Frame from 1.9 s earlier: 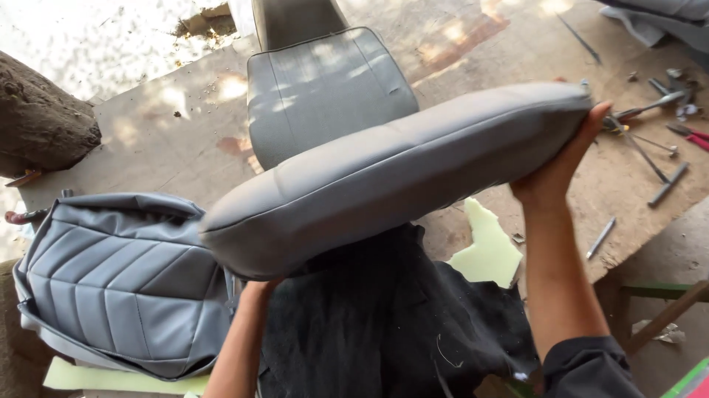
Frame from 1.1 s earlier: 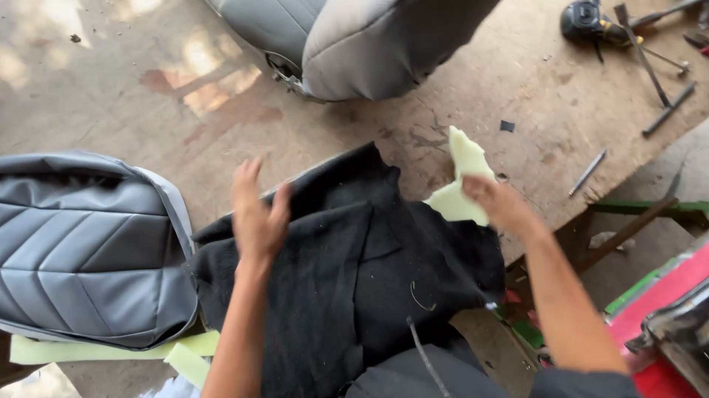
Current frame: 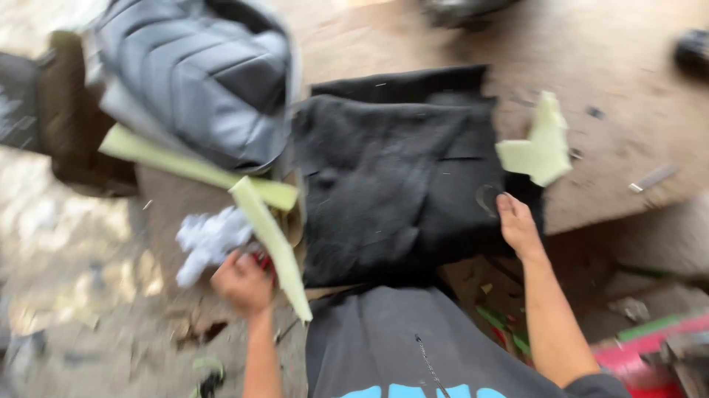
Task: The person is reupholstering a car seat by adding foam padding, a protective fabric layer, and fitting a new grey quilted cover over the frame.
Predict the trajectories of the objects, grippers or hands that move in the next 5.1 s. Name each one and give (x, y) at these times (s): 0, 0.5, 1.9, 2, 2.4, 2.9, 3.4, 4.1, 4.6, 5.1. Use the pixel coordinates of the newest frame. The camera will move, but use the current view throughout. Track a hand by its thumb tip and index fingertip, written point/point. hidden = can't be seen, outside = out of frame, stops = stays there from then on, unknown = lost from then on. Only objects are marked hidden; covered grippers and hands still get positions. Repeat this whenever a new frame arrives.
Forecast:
large black fabric sheet: (404, 182) (397, 176) (469, 172) (465, 172) (455, 164) (459, 155) (426, 160) (409, 174) (419, 159) (410, 178)
red-handled scissors: (259, 260) (268, 273) stops
left hand: (241, 258)/(239, 251) (412, 196)/(420, 188) (515, 157)/(539, 142) (515, 154)/(523, 146) (540, 137)/(513, 133) (512, 138)/(520, 120) (508, 122)/(489, 117) (472, 88)/(475, 74) (506, 177)/(509, 159) (252, 220)/(254, 217)
right hand: (505, 195)/(503, 197) (518, 233)/(527, 236) (539, 206)/(562, 190) (549, 197)/(555, 184) (528, 184)/(513, 189) (508, 166)/(522, 162) (503, 169)/(505, 168) (499, 173)/(498, 167) (504, 213)/(508, 201) (501, 221)/(499, 224)

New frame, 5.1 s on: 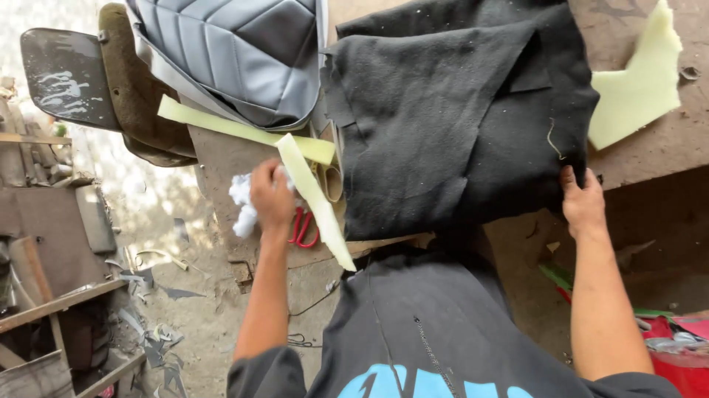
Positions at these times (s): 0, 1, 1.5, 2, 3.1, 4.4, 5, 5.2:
large black fabric sheet: (454, 122) (475, 142) (458, 126) (453, 138) (457, 147) (482, 157) (490, 159) (502, 167)
red-handled scissors: (302, 227) (361, 304) (399, 270) (399, 266) (451, 247) (502, 243) (531, 231) (528, 237)
black fabric offcut strip: hidden hidden hidden hidden hidden (517, 280) (530, 297) (546, 308)
left hand: (285, 174)/(288, 171) (362, 322)/(352, 306) (385, 288)/(373, 275) (387, 279)/(377, 271) (423, 256)/(414, 253) (476, 250)/(467, 246) (508, 245)/(500, 243) (507, 251)/(502, 249)
right hand: (565, 165)/(563, 170) (524, 232)/(517, 242) (443, 218)/(432, 229) (440, 236)/(448, 246) (439, 249)/(452, 254) (518, 306)/(523, 297) (531, 330)/(534, 325) (544, 342)/(550, 337)

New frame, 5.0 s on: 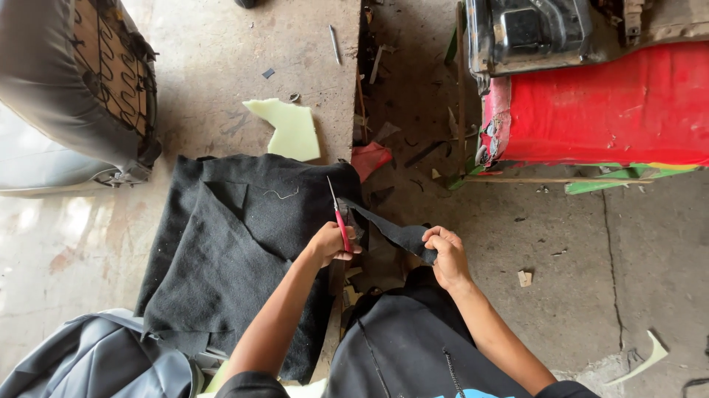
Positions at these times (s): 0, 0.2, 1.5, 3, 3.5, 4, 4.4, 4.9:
large black fabric sheet: (244, 249) (243, 248) (250, 236) (250, 233) (245, 234) (245, 234) (245, 234) (241, 240)
red-handled scissors: (340, 221) (344, 225) (355, 207) (345, 179) (357, 164) (336, 228) (366, 312) (331, 367)
black fabric offcut strip: (401, 234) (405, 228) (344, 156) (343, 141) (366, 92) (304, 104) (253, 113) (253, 113)
left hand: (357, 236)/(356, 240) (362, 238)/(360, 241) (373, 211)/(366, 217) (363, 178)/(361, 193) (368, 178)/(362, 181) (356, 215)/(340, 230) (363, 292)/(365, 303) (320, 344)/(311, 357)
right hand: (429, 243)/(425, 239) (434, 240)/(430, 233) (332, 167)/(326, 161) (341, 163)/(336, 160) (371, 61)/(360, 56) (245, 22)/(221, 11) (252, 179)/(225, 176) (319, 305)/(297, 324)

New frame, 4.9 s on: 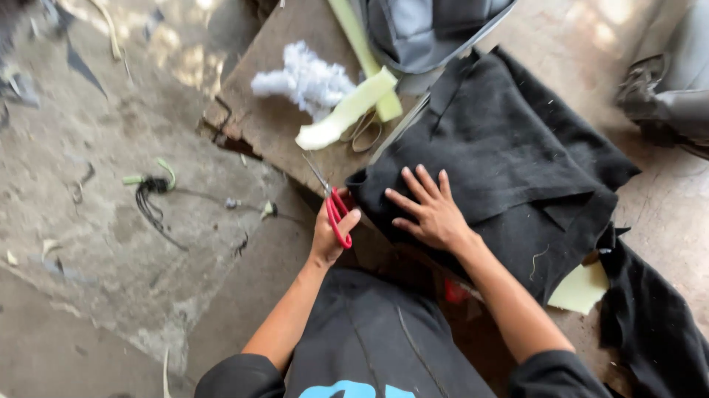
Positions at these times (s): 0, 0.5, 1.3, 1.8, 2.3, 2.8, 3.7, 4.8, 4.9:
large black fabric sheet: (498, 177) (485, 169) (493, 169) (494, 171) (498, 174) (482, 177) (513, 160) (488, 179) (487, 183)
red-handled scissors: (333, 206) (414, 295) (423, 275) (424, 269) (421, 289) (346, 302) (334, 145) (395, 120) (395, 120)
left hand: (361, 209)/(350, 188) (438, 298)/(421, 279) (441, 269)/(429, 260) (430, 263)/(408, 251) (434, 281)/(415, 261) (356, 303)/(343, 282) (337, 171)/(316, 152) (544, 88)/(531, 60) (537, 96)/(530, 63)
right hand: (393, 222)/(388, 191) (409, 233)/(389, 196) (400, 220)/(388, 195) (401, 226)/(388, 197) (404, 228)/(395, 191) (532, 140)/(543, 136) (404, 173)/(412, 141) (625, 183)/(672, 182) (628, 191)/(660, 183)

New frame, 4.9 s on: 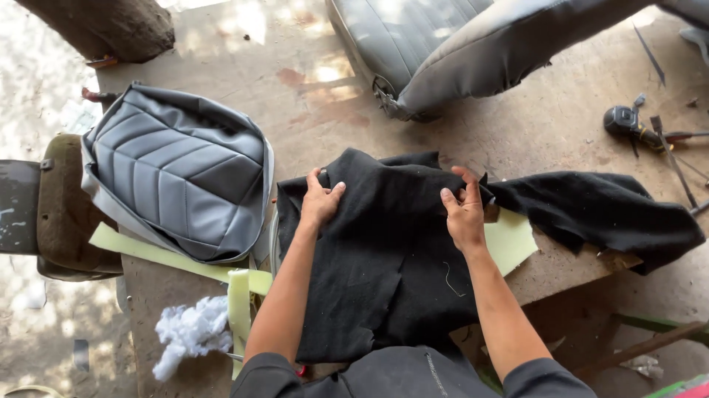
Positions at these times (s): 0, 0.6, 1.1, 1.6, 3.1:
large black fabric sheet: (382, 254) (381, 257) (380, 270) (377, 251) (379, 246)
left hand: (342, 185)/(318, 170) (302, 289)/(296, 257) (304, 275)/(298, 268) (328, 204)/(311, 186) (275, 307)/(257, 299)
right hand: (446, 193)/(454, 172) (455, 306)/(482, 262) (474, 277)/(469, 266) (416, 203)/(438, 174) (446, 176)/(449, 178)

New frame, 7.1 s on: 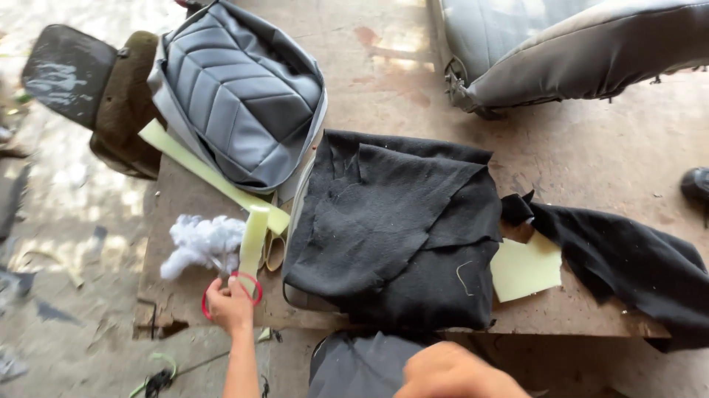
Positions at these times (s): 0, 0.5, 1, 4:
grey quilted seat cover: (241, 97) (220, 95) (234, 98) (416, 92)
left hand: (230, 280)/(217, 281) (244, 174)/(233, 185) (192, 132)/(175, 123) (311, 195)/(318, 180)

